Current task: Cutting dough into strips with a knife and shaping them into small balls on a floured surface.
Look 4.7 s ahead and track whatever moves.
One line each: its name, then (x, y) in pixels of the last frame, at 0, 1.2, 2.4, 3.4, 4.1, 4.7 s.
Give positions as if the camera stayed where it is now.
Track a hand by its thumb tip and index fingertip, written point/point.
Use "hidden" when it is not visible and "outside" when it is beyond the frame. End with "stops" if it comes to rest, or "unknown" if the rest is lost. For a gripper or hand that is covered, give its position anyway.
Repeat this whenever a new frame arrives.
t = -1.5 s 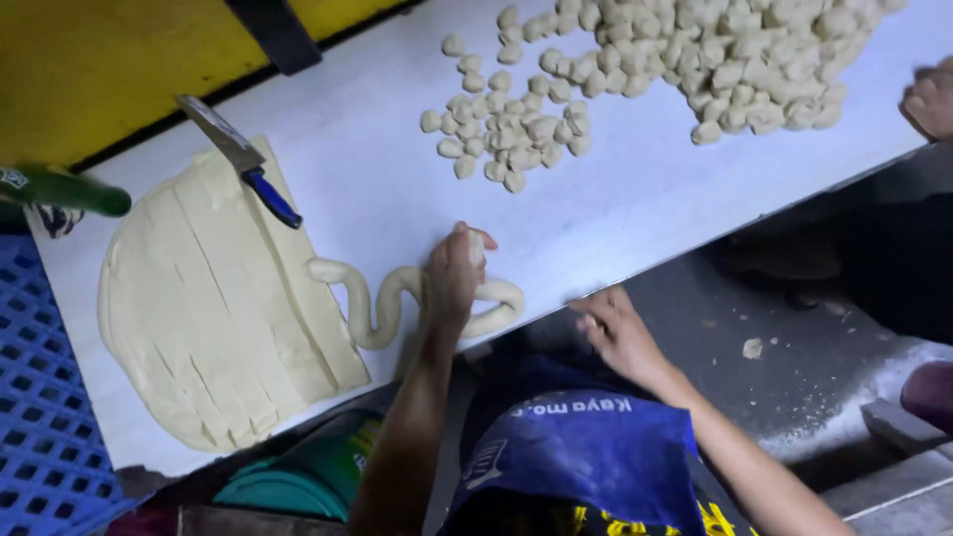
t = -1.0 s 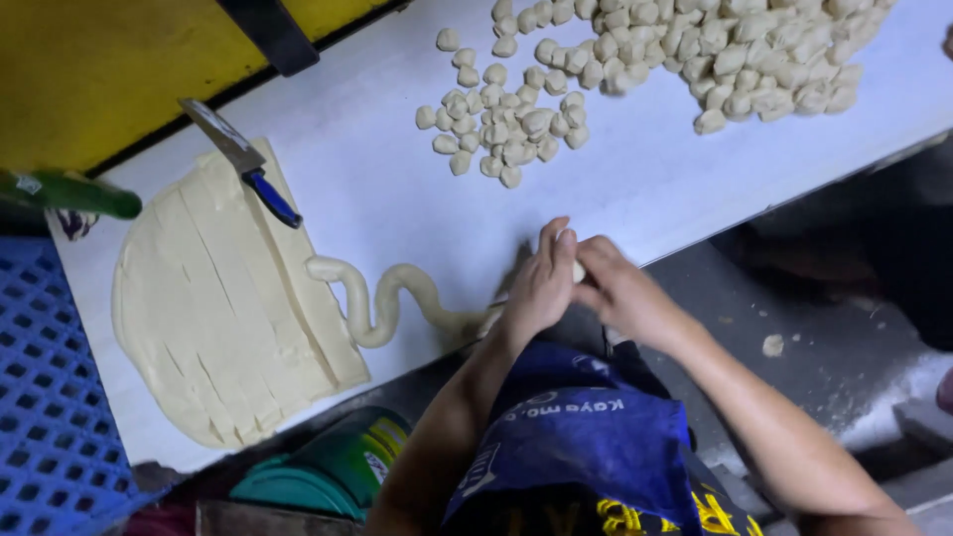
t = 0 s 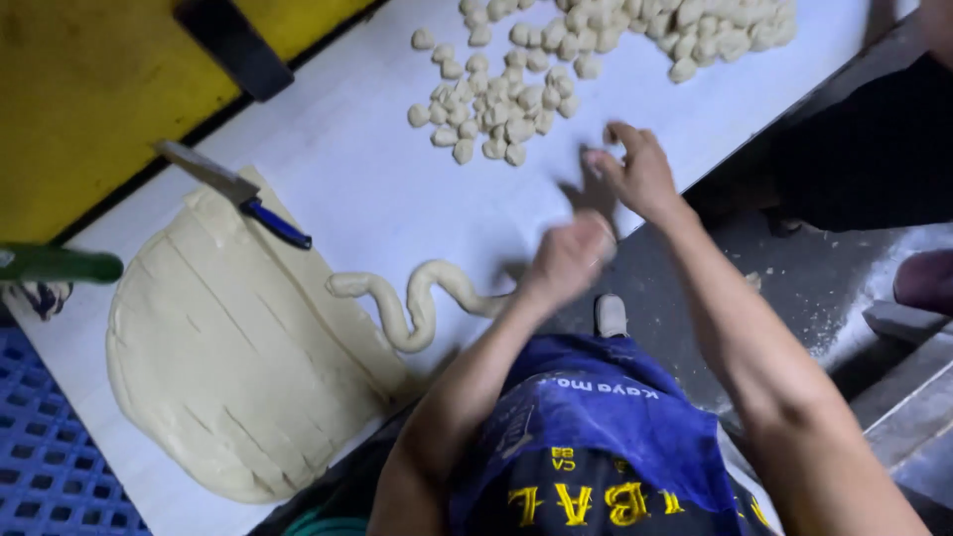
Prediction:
left hand: (586, 228)/(593, 231) (561, 182)/(577, 201) (565, 184)/(578, 219) (620, 234)/(622, 233) (568, 210)/(574, 235) (550, 212)/(562, 242)
right hand: (593, 168)/(613, 139) (561, 214)/(565, 188) (582, 167)/(582, 190) (604, 136)/(615, 141) (578, 174)/(583, 196) (558, 212)/(558, 202)

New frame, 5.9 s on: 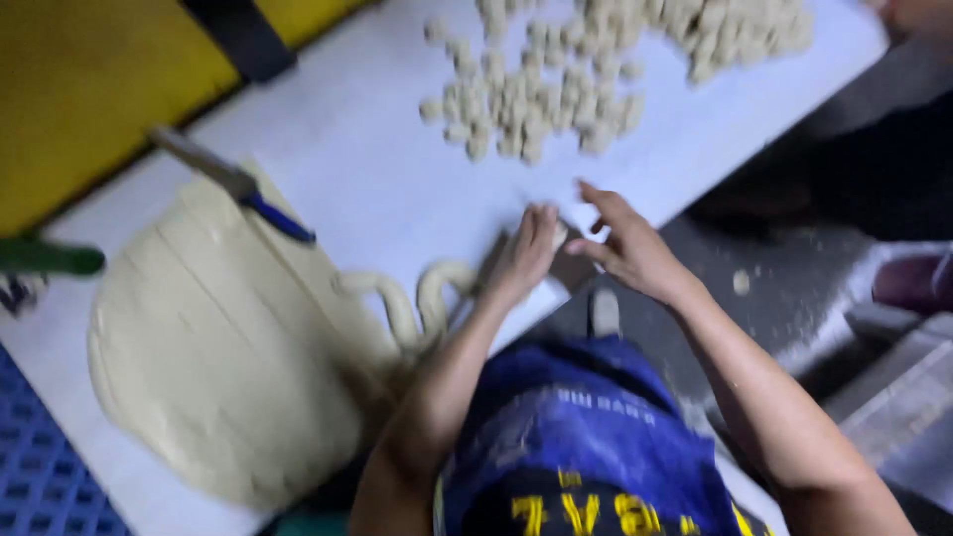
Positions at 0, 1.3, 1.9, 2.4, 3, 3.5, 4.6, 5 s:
long dough rope: (450, 274) (451, 268) (454, 276) (444, 276) (446, 299) (447, 309) (429, 319) (444, 308)
left hand: (564, 199)/(573, 212) (606, 257)/(595, 281) (545, 211)/(559, 243) (527, 208)/(545, 215) (565, 229)/(574, 236) (548, 210)/(565, 251) (550, 238)/(550, 252) (520, 220)/(545, 253)
right hand: (573, 236)/(582, 186) (591, 157)/(605, 170) (562, 216)/(555, 213) (532, 254)/(530, 216) (580, 172)/(596, 134) (563, 209)/(558, 211) (560, 188)/(576, 157) (540, 240)/(538, 207)

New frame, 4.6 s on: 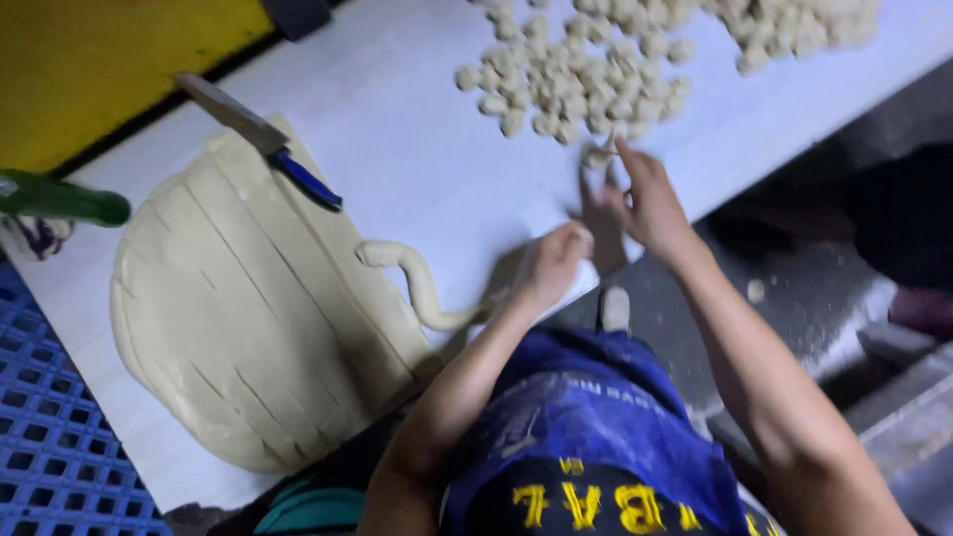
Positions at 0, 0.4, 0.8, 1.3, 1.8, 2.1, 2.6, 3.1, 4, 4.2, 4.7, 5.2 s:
long dough rope: (454, 320) (470, 310) (479, 308) (472, 327) (457, 318) (470, 316) (457, 315) (480, 280) (480, 265) (468, 298) (484, 251) (474, 291)
left hand: (582, 246)/(580, 260) (553, 226)/(574, 262) (624, 280)/(626, 284) (574, 228)/(582, 270) (569, 217)/(574, 219) (574, 218)/(586, 256) (566, 220)/(572, 217) (588, 206)/(594, 245) (626, 250)/(624, 267) (578, 222)/(574, 222) (590, 189)/(603, 231) (560, 206)/(574, 221)
right hand: (594, 198)/(611, 168) (574, 247)/(573, 214) (616, 194)/(623, 174) (583, 238)/(574, 225) (579, 263)/(576, 219) (585, 238)/(582, 222) (574, 265)/(582, 222) (601, 186)/(601, 205) (617, 158)/(625, 175) (605, 193)/(614, 143) (613, 190)/(605, 198) (567, 253)/(568, 219)

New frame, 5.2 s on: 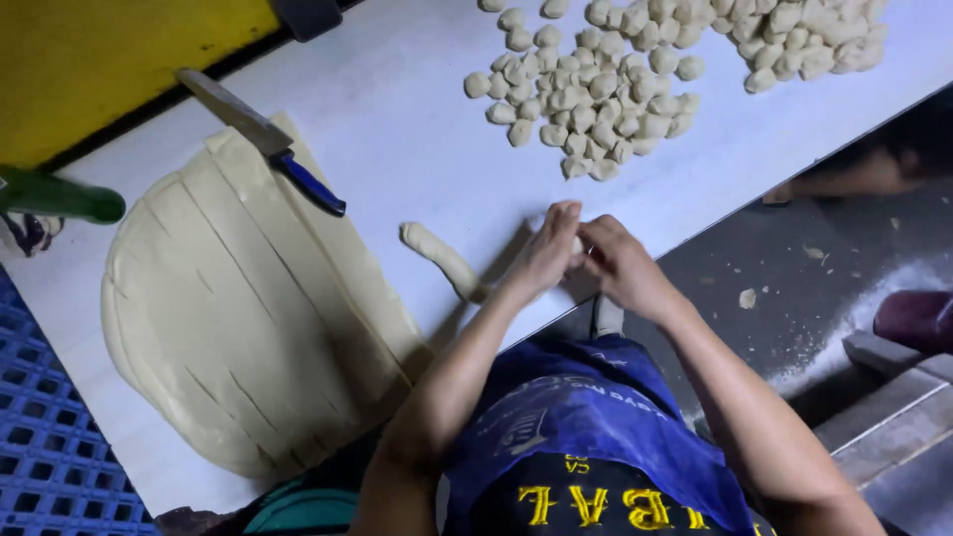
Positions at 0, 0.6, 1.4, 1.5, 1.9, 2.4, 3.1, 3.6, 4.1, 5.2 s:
long dough rope: (474, 289) (510, 263) (545, 264) (537, 268) (523, 253) (520, 249) (536, 246) (536, 225) (549, 274) (589, 239)
left hand: (562, 204)/(575, 218) (626, 250)/(628, 253) (661, 263)/(646, 292) (624, 253)/(625, 263) (587, 205)/(607, 243) (606, 231)/(607, 238) (628, 243)/(628, 249) (579, 194)/(597, 236) (579, 203)/(578, 213) (599, 188)/(607, 226)
right hand: (570, 254)/(572, 219) (644, 151)/(659, 126) (656, 141)/(664, 156) (665, 164)/(690, 128) (600, 229)/(600, 192) (637, 162)/(670, 120) (641, 128)/(654, 133) (590, 215)/(585, 188) (630, 197)/(636, 140) (600, 222)/(602, 190)

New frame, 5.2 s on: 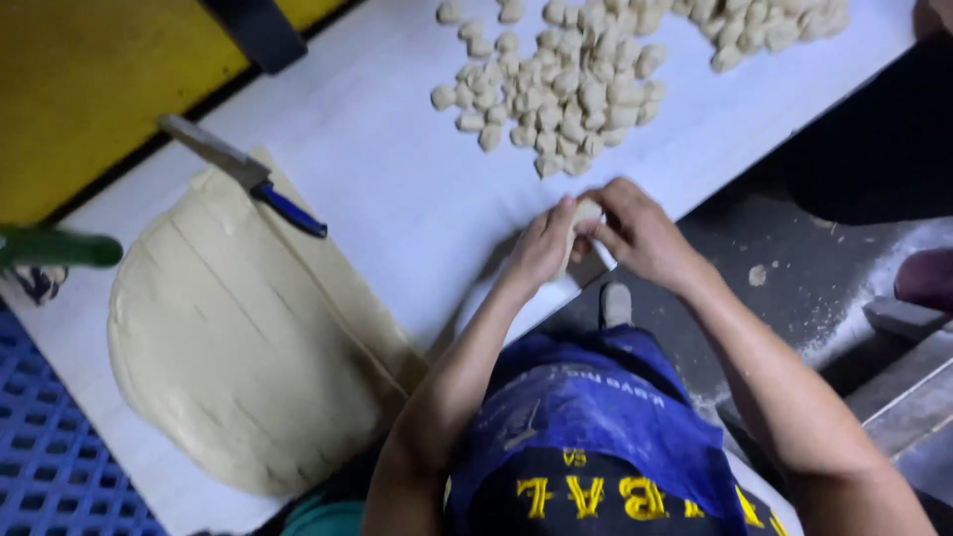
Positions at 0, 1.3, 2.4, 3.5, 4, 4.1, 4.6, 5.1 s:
long dough rope: (570, 238) (542, 264) (479, 238) (563, 269) (546, 309) (541, 310) (513, 307) (484, 304)
left hand: (574, 187)/(590, 223) (624, 236)/(619, 256) (493, 239)/(506, 248) (596, 278)/(596, 293) (539, 275)/(555, 297) (514, 287)/(536, 299) (534, 387)/(533, 397) (474, 274)/(500, 298)
right hand: (578, 221)/(579, 188) (611, 115)/(629, 128) (548, 297)/(546, 272) (550, 196)/(561, 210) (553, 319)/(539, 288) (534, 311)/(521, 281) (512, 223)/(535, 234) (480, 309)/(484, 283)

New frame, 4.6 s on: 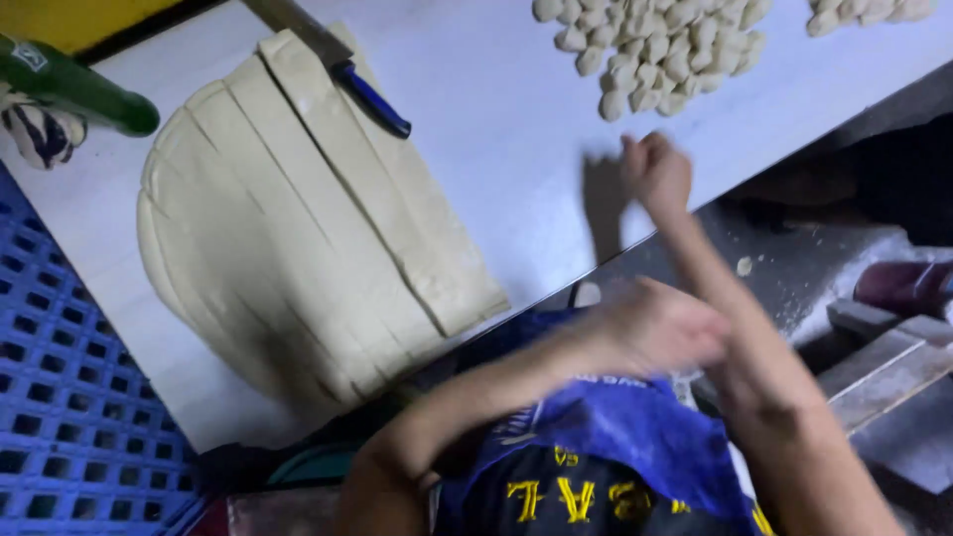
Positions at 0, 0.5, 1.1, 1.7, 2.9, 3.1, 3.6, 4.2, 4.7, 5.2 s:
long dough rope: (638, 219) (612, 212) (663, 221) (603, 211) hidden hidden hidden hidden hidden hidden
blue-handled knife: (334, 58) (334, 58) (334, 58) (334, 58) (334, 58) (334, 58) (334, 58) (332, 52) (231, 157) (221, 146)
left hand: (698, 285)/(673, 304) (612, 175)/(619, 211) (664, 189)/(666, 220) (589, 188)/(604, 214) (706, 217)/(694, 242) (603, 174)/(601, 168) (600, 195)/(588, 203) (561, 263)/(560, 259) (348, 289)/(359, 271) (260, 189)/(272, 173)
right hand: (622, 140)/(639, 156) (613, 214)/(615, 188) (676, 167)/(676, 190) (597, 218)/(598, 181) (656, 98)/(663, 117) (656, 99)/(652, 53) outside (392, 133)/(359, 96) (279, 207)/(271, 180) (280, 67)/(261, 42)

